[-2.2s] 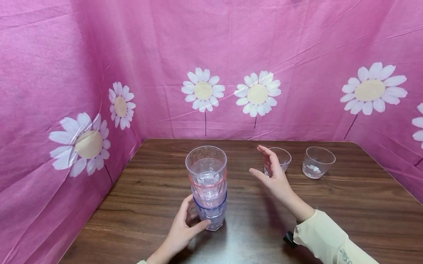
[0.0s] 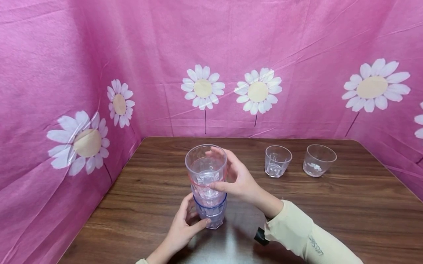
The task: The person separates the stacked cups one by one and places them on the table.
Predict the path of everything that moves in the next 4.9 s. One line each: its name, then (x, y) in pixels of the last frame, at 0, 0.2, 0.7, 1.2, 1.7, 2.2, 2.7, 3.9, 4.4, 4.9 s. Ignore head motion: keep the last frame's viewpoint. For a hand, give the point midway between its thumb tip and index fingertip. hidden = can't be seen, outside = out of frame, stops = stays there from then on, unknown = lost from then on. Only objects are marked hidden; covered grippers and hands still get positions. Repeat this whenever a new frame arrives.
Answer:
clear round plastic cup: (206, 164) (206, 164) (207, 162) (208, 160) (214, 155) (221, 148) (233, 144) (246, 147) (247, 151) (247, 156)
right hand: (213, 167) (214, 167) (213, 164) (215, 162) (220, 155) (229, 148) (241, 144) (253, 147) (255, 152) (255, 156)

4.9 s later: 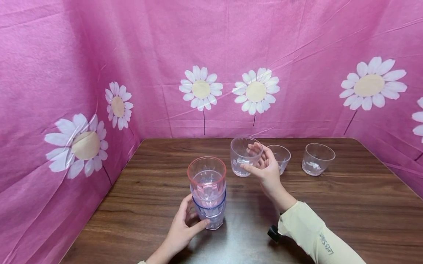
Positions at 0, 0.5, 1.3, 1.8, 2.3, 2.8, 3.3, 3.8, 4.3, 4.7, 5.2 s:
clear round plastic cup: (245, 156) (245, 160) (245, 163) (244, 165) (243, 166) (242, 163) stops
right hand: (253, 156) (254, 160) (253, 162) (253, 164) (253, 166) (251, 164) (250, 162) (253, 159) (249, 152) (235, 159) (225, 165)

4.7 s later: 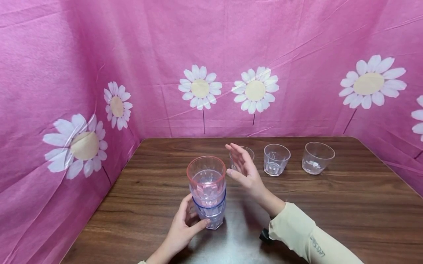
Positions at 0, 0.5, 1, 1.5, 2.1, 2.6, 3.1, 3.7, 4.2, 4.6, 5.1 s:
pink translucent plastic cup: (207, 177) (207, 177) (206, 178) (206, 178) (207, 175) (210, 171) (217, 166) (237, 162) (255, 162) (263, 169) (271, 177)
right hand: (235, 158) (224, 165) (213, 177) (212, 178) (214, 173) (217, 170) (224, 166) (245, 161) (261, 163) (270, 171) (280, 178)

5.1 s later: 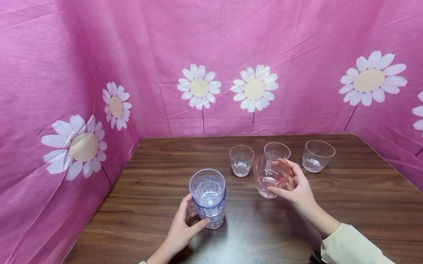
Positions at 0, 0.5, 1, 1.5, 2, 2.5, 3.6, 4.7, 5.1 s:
pink translucent plastic cup: (271, 176) (288, 183) (305, 186) (318, 183) (321, 182) stops
right hand: (280, 177) (298, 183) (315, 184) (326, 182) (330, 179) (332, 171) (248, 179) (221, 184) (216, 186)

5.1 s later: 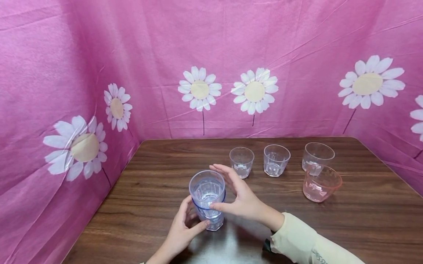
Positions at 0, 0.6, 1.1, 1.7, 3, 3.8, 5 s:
clear faceted plastic cup: (208, 190) (207, 190) (208, 188) (211, 183) (229, 174) (246, 173) (263, 184)
right hand: (216, 188) (215, 189) (217, 187) (220, 182) (241, 174) (259, 173) (274, 184)

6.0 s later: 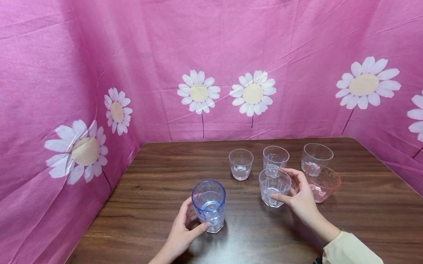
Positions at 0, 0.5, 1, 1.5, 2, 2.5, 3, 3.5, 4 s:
right hand: (283, 185) (285, 185) (283, 187) (278, 186) (272, 186) (256, 190) (238, 196) (223, 201) (218, 202)

